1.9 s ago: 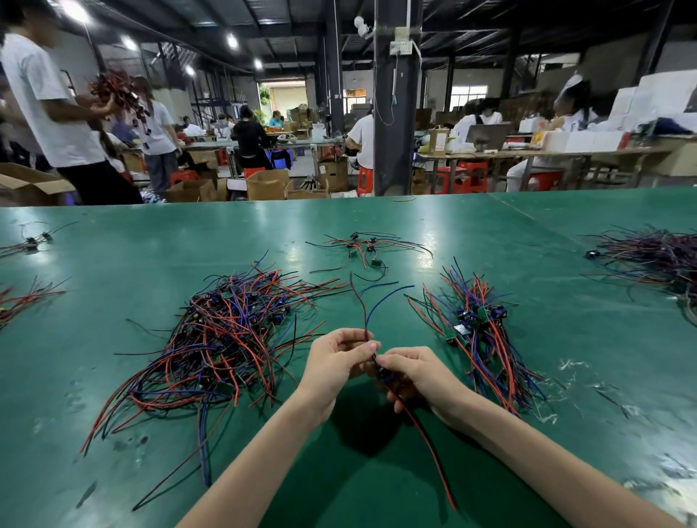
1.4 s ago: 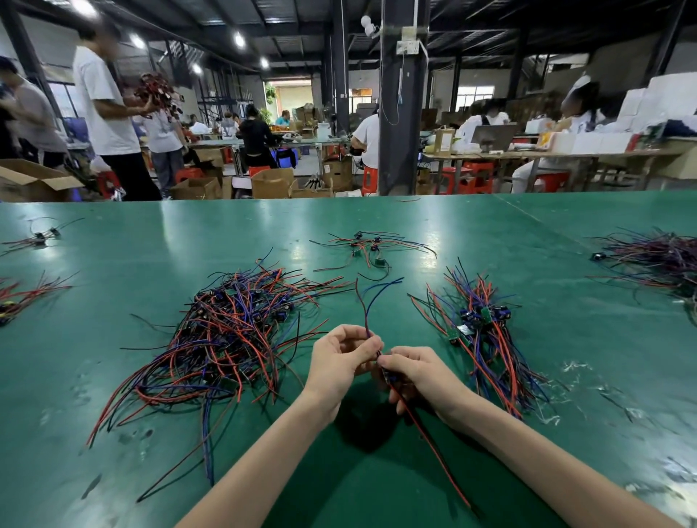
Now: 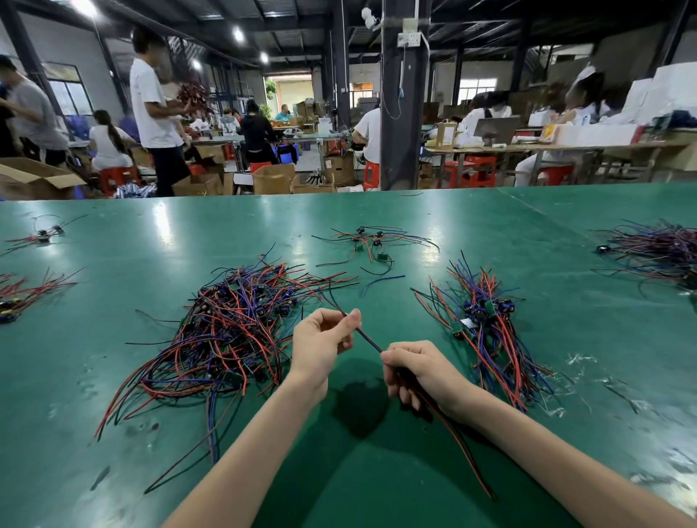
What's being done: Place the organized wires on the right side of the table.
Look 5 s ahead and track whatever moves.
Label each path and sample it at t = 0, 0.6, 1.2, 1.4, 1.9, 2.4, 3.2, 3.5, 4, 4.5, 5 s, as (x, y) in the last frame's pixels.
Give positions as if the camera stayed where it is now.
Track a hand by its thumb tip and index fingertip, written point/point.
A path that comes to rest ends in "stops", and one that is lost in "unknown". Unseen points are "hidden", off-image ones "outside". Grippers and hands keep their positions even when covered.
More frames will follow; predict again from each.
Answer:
left hand: (359, 312)/(347, 321) (318, 297)/(308, 311) (321, 297)/(323, 310) (326, 302)/(323, 313) (304, 286)/(303, 300) (309, 289)/(307, 304) (377, 331)/(381, 341) (369, 321)/(366, 338) (361, 324)/(365, 332) (355, 322)/(358, 341) (349, 318)/(359, 330)

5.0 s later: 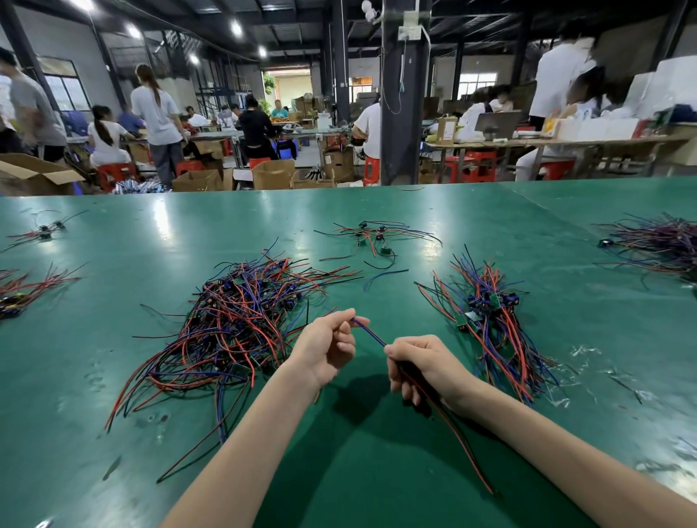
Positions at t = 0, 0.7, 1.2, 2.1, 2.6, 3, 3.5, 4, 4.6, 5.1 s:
small circuit board with red, black and blue wires: (404, 366) (385, 330) (380, 323) (337, 305) (334, 307) (332, 308) (335, 308) (364, 317) (393, 265) (488, 304)
left hand: (354, 311)/(365, 322) (364, 305)/(366, 314) (394, 333)/(389, 335) (347, 312)/(339, 315) (343, 313)/(335, 319) (343, 313)/(333, 322) (348, 314)/(343, 318) (377, 329)/(376, 326) (375, 310)/(352, 293) (374, 326)/(368, 312)
right hand: (384, 349)/(393, 374) (391, 347)/(387, 342) (387, 346)/(387, 351) (366, 376)/(368, 375) (371, 375)/(361, 369) (376, 378)/(354, 359) (378, 384)/(366, 373) (377, 369)/(375, 372) (412, 321)/(401, 311) (499, 327)/(492, 311)

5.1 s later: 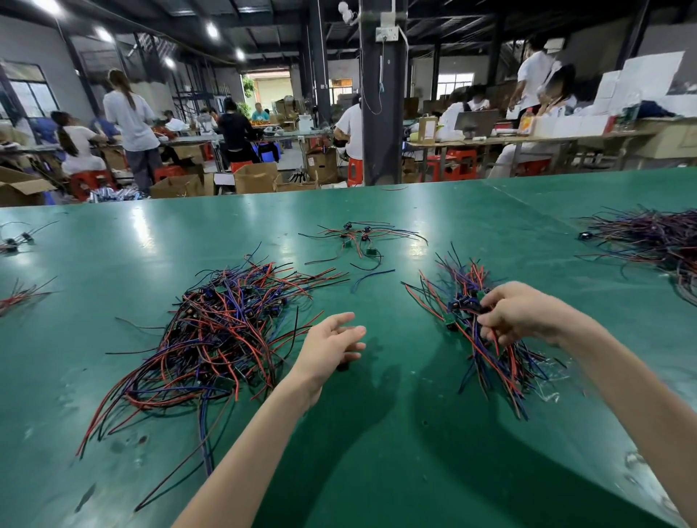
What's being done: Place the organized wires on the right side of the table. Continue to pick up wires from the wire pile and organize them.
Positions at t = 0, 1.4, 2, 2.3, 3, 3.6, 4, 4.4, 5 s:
left hand: (362, 330)/(356, 315) (290, 344)/(272, 325) (281, 279)/(258, 313) (283, 294)/(262, 317) (278, 307)/(272, 297) (278, 306)/(273, 301) (277, 292)/(266, 293) (265, 316)/(265, 318) (231, 284)/(226, 295)
right hand: (487, 324)/(479, 309) (388, 347)/(406, 363) (391, 349)/(415, 367) (391, 348)/(414, 366) (384, 352)/(407, 354) (387, 355)/(413, 367) (383, 359)/(410, 368) (382, 359)/(410, 369) (380, 359)/(404, 369)

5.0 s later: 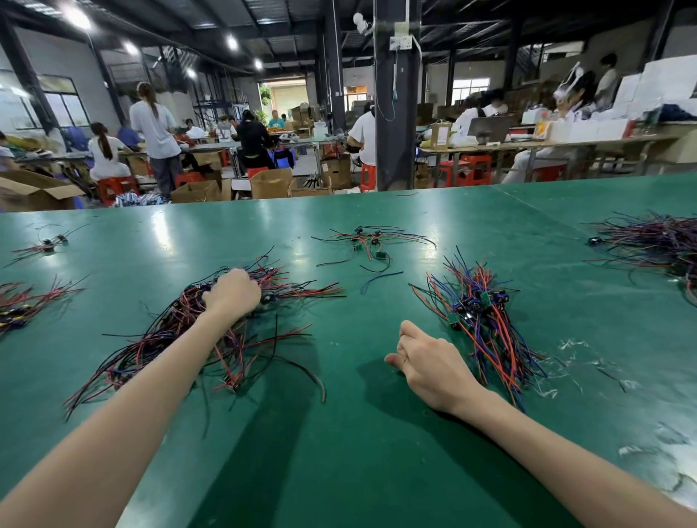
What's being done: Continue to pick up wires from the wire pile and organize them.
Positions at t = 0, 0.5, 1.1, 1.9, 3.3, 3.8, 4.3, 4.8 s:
small circuit board with red, black and blue wires: hidden (302, 231) (364, 308) (386, 349) (395, 365) (397, 374) stops
left hand: (248, 283)/(242, 293) (293, 219)/(299, 222) (360, 306)/(377, 294) (374, 327)/(361, 319) (386, 325)/(384, 339) (364, 318)/(363, 334) (366, 312)/(367, 331) (363, 319)/(367, 335)
right hand: (385, 354)/(408, 365) (384, 352)/(409, 363) (396, 346)/(395, 343) (385, 339)/(360, 357) (386, 352)/(378, 370) (387, 366)/(385, 378) stops

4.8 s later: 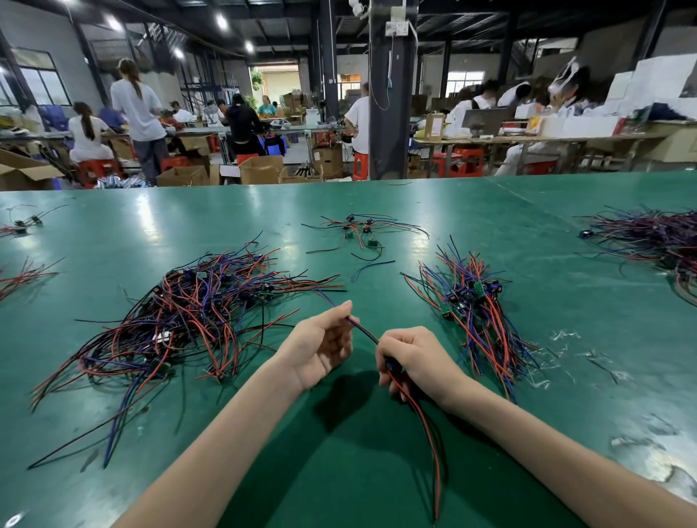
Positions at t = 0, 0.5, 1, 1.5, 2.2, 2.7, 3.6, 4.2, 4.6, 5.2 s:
small circuit board with red, black and blue wires: (392, 364) (394, 364) (392, 363) (391, 366) (388, 372) (390, 374) (373, 386) (386, 352) (386, 351) (382, 359)
left hand: (354, 305)/(357, 322) (350, 298)/(348, 317) (329, 291)/(325, 304) (318, 292)/(318, 305) (310, 288)/(307, 304) (309, 288)/(309, 302) (308, 280)/(299, 305) (340, 285)/(351, 302) (383, 327)/(387, 325) (384, 324)/(378, 329)
right hand: (382, 354)/(378, 371) (383, 356)/(379, 371) (384, 353)/(382, 370) (383, 356)/(380, 372) (381, 362)/(377, 378) (382, 363)/(380, 379) (359, 375)/(360, 395) (378, 336)/(370, 356) (381, 333)/(367, 351) (377, 342)/(367, 360)

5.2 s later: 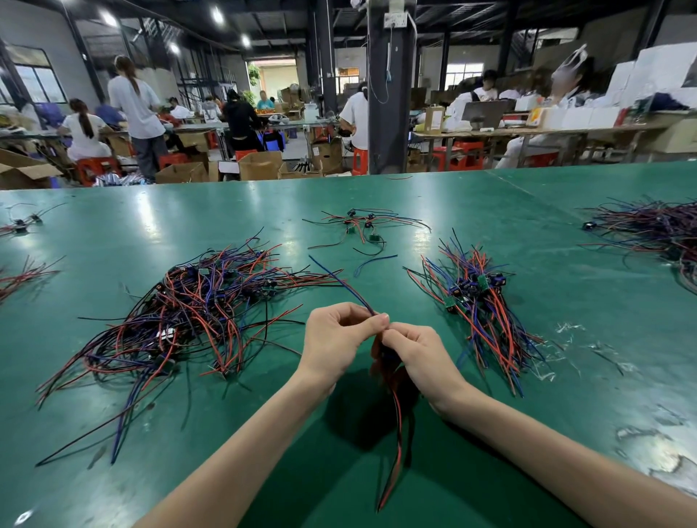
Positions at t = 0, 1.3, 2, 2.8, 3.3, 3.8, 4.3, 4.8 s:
small circuit board with red, black and blue wires: (388, 353) (382, 364) (381, 366) (381, 368) (381, 369) (380, 369) (376, 376) (370, 372)
left hand: (389, 319)/(383, 323) (347, 299)/(340, 308) (343, 299)/(337, 296) (321, 287)/(328, 290) (311, 279)/(326, 283) (318, 273)/(328, 277) (311, 281)/(325, 291) (312, 275)/(325, 286)
right hand: (383, 336)/(373, 354) (376, 354)/(369, 369) (375, 355)/(368, 370) (374, 357)/(367, 374) (374, 358)/(367, 374) (371, 360)/(365, 375) (368, 365)/(363, 381) (358, 367)/(357, 381)

